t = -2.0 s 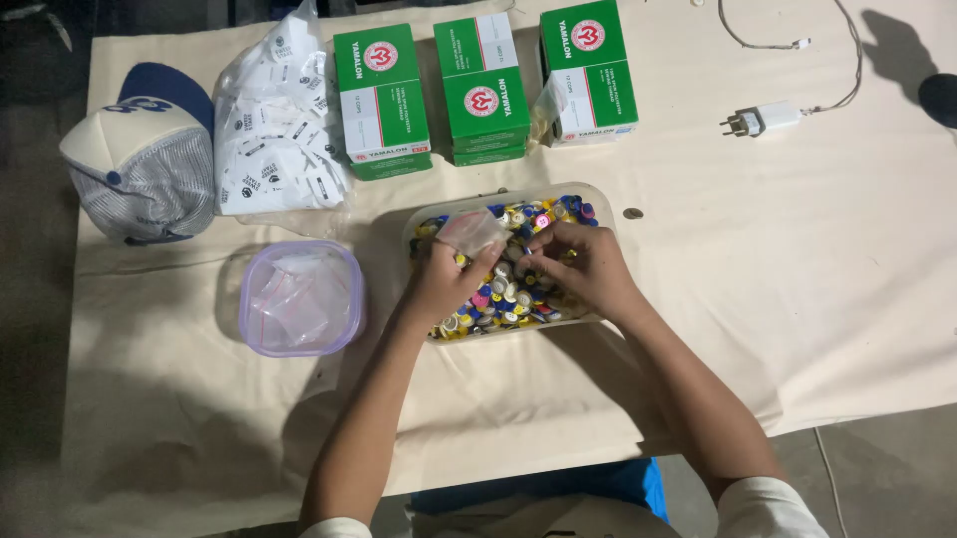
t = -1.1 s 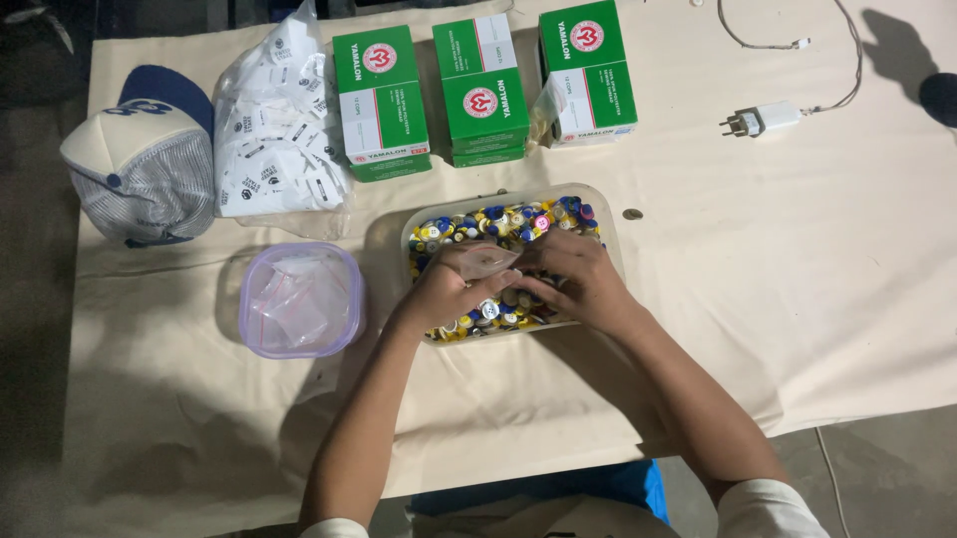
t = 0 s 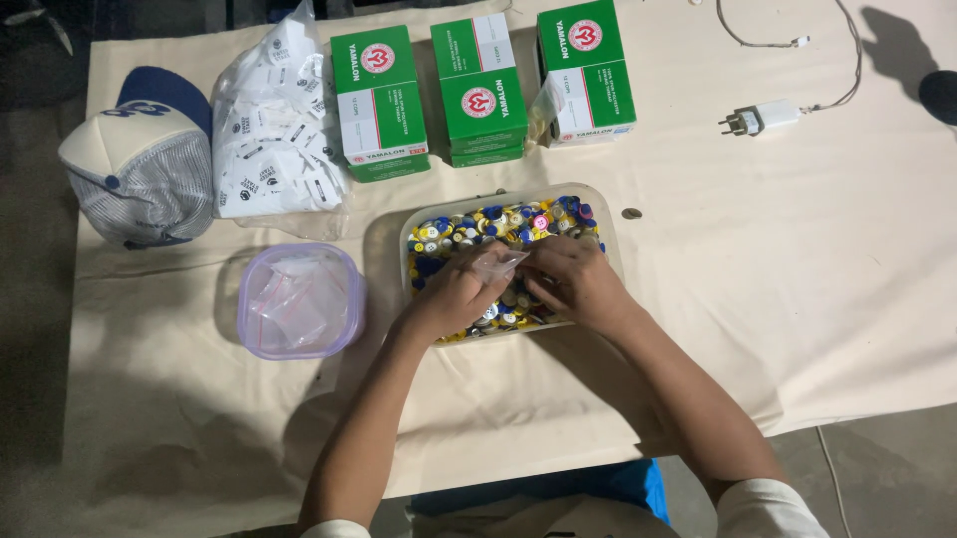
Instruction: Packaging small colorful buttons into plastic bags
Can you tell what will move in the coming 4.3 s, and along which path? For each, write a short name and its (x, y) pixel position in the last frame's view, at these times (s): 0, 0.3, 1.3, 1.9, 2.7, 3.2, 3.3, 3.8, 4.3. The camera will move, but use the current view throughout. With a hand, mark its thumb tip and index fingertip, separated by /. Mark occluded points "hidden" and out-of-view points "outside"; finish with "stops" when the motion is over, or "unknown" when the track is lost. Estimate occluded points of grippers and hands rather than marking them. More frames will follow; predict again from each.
small clear zip bag with buttons: (501, 265) (503, 261) (453, 217) (444, 218) (436, 197) (437, 195) (437, 195) (446, 198) (453, 202)
left hand: (520, 266)/(516, 270) (510, 264)/(512, 265) (461, 217)/(470, 247) (444, 213)/(455, 225) (473, 221)/(450, 206) (472, 222)/(450, 208) (473, 221)/(451, 208) (475, 226)/(456, 208) (477, 225)/(460, 209)
right hand: (523, 272)/(524, 268) (533, 258)/(541, 261) (521, 268)/(511, 238) (524, 252)/(511, 241) (535, 242)/(529, 232) (536, 241)/(529, 225) (535, 240)/(526, 229) (527, 249)/(545, 263) (536, 232)/(523, 225)

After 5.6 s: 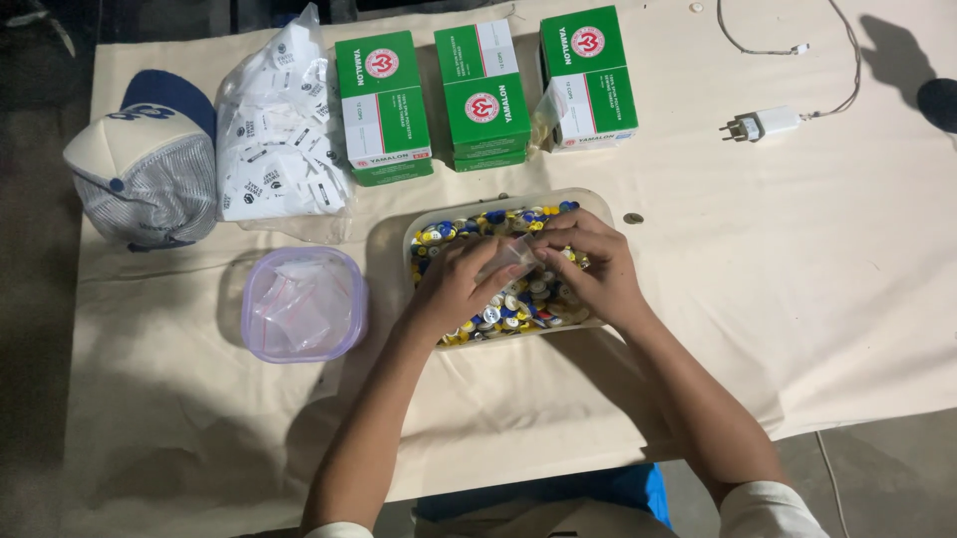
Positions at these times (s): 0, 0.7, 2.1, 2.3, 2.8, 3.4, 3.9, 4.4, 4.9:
small clear zip bag with buttons: (511, 257) (498, 233) (457, 218) (456, 217) (498, 213) (502, 237) (499, 228) (519, 202) (513, 233)
left hand: (517, 264)/(514, 249) (488, 248)/(489, 198) (445, 217)/(461, 199) (454, 229)/(463, 205) (513, 226)/(504, 191) (519, 250)/(509, 215) (502, 238)/(512, 202) (528, 258)/(486, 264) (517, 248)/(506, 249)
right hand: (535, 250)/(535, 246) (544, 232)/(552, 214) (531, 252)/(533, 252) (532, 256)/(518, 249) (517, 255)/(509, 252) (534, 224)/(530, 213) (535, 239)/(529, 198) (517, 241)/(541, 240) (521, 238)/(523, 230)

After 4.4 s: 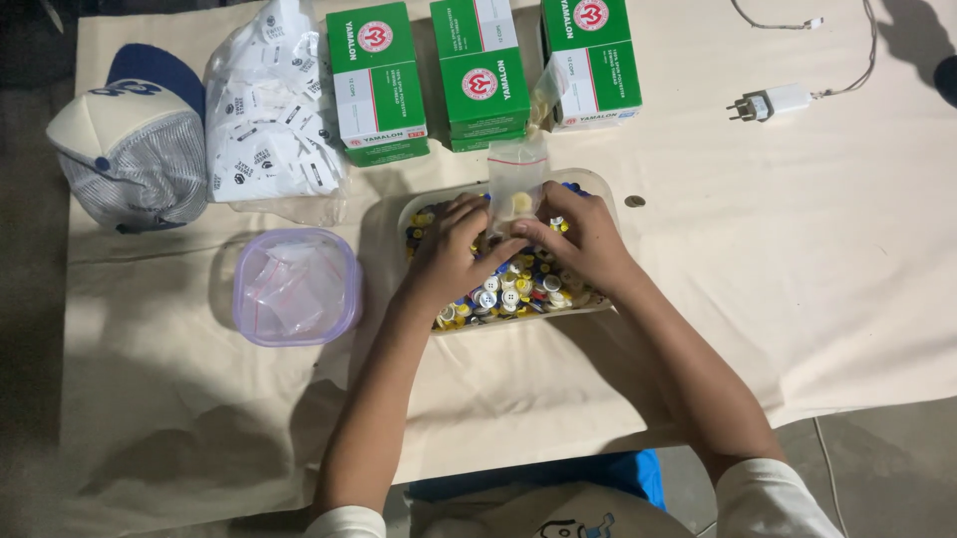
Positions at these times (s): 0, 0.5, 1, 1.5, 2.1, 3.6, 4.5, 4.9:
small clear zip bag with buttons: (516, 182) (510, 214) (503, 229) (499, 207) (499, 205) (514, 208) (513, 179) (468, 183)
left hand: (525, 240)/(482, 247) (513, 229)/(502, 231) (503, 224)/(501, 224) (511, 226)/(490, 226) (512, 226)/(480, 227) (505, 225)/(484, 230) (516, 230)/(502, 191) (475, 204)/(470, 190)
right hand: (513, 223)/(538, 222) (518, 220)/(520, 211) (515, 224)/(518, 218) (513, 225)/(523, 225) (512, 231)/(517, 218) (508, 228)/(528, 231) (506, 232)/(516, 217) (511, 230)/(506, 218)

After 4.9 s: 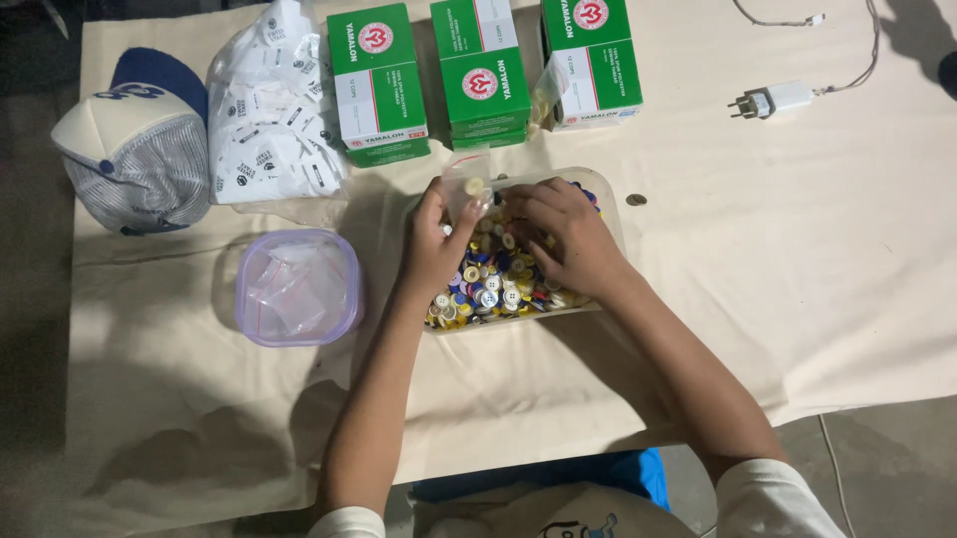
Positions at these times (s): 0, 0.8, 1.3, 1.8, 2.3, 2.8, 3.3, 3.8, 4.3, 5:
small clear zip bag with buttons: (468, 182) (428, 164) (362, 167) (336, 176) (402, 158) (456, 179) (446, 177) (442, 181) (457, 189) (462, 190)
left hand: (475, 203)/(471, 189) (440, 179)/(438, 183) (386, 179)/(378, 175) (353, 183)/(352, 181) (420, 177)/(414, 179) (461, 198)/(461, 195) (451, 195)/(450, 189) (456, 197)/(446, 183) (464, 204)/(453, 204) (474, 207)/(457, 207)
right hand: (511, 229)/(506, 217) (517, 228)/(510, 218) (506, 245)/(496, 226) (446, 279)/(441, 252) (544, 218)/(518, 212) (583, 270)/(567, 261) (515, 239)/(492, 230) (486, 303)/(474, 238) (521, 237)/(506, 218) (514, 232)/(501, 221)

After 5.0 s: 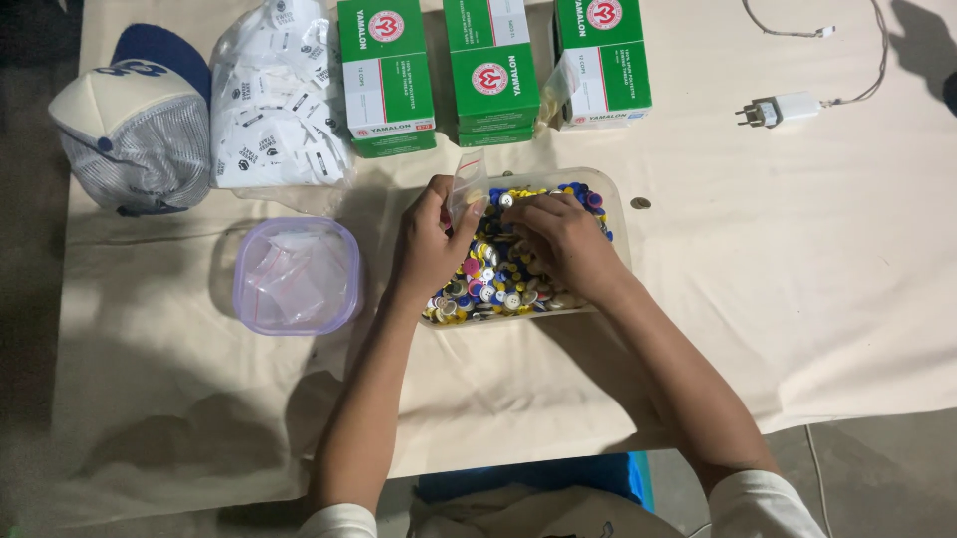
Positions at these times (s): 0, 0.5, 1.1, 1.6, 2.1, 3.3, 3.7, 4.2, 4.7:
small clear zip bag with buttons: (468, 185) (468, 187) (472, 197) (468, 194) (489, 216) (479, 223) (493, 237) (527, 211) (519, 224)
left hand: (479, 203)/(462, 202) (478, 205)/(463, 198) (483, 206)/(473, 193) (481, 208)/(459, 206) (496, 228)/(486, 189) (504, 228)/(471, 218) (524, 239)/(502, 227) (517, 234)/(501, 215) (510, 230)/(513, 211)
right hand: (518, 230)/(505, 219) (521, 223)/(507, 211) (520, 241)/(499, 234) (523, 235)/(501, 217) (518, 234)/(513, 221) (514, 243)/(517, 200) (509, 253)/(524, 243) (522, 235)/(522, 226) (523, 225)/(528, 214)

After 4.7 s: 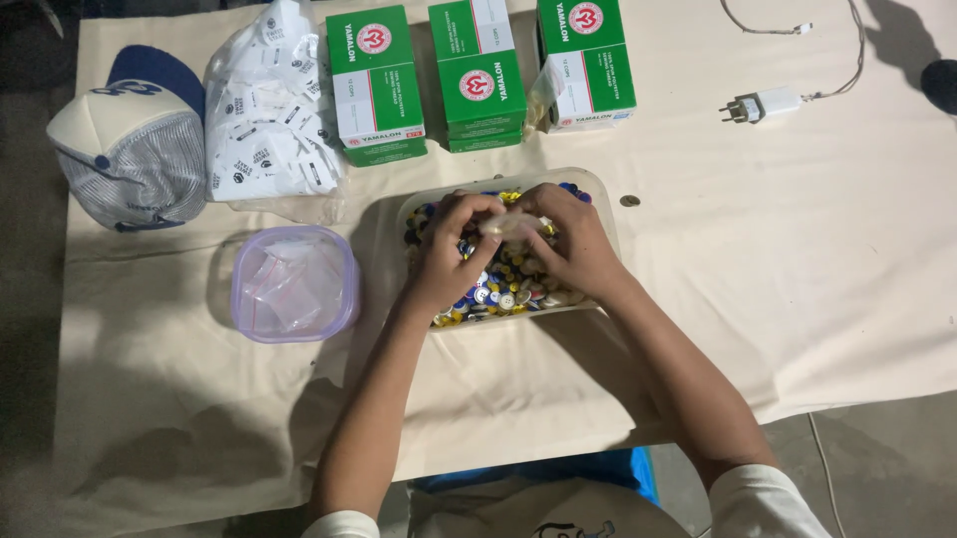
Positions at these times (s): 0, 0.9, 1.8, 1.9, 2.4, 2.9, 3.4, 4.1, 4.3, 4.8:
small clear zip bag with buttons: (510, 224) (506, 223) (511, 216) (506, 213) (477, 203) (434, 181) (436, 182) (450, 186) stops
left hand: (502, 230)/(503, 212) (501, 225)/(494, 221) (501, 224)/(498, 220) (493, 219)/(492, 218) (480, 208)/(473, 206) (437, 189)/(435, 189) (440, 190)/(440, 194) (454, 194)/(451, 193) stops
right hand: (514, 225)/(518, 214) (508, 229)/(519, 225) (519, 221)/(528, 222) (512, 227)/(521, 216) (508, 218)/(521, 201) (500, 260)/(490, 243) (507, 233)/(501, 223) (509, 237)/(502, 217) (510, 251)/(502, 218) (514, 227)/(499, 224)

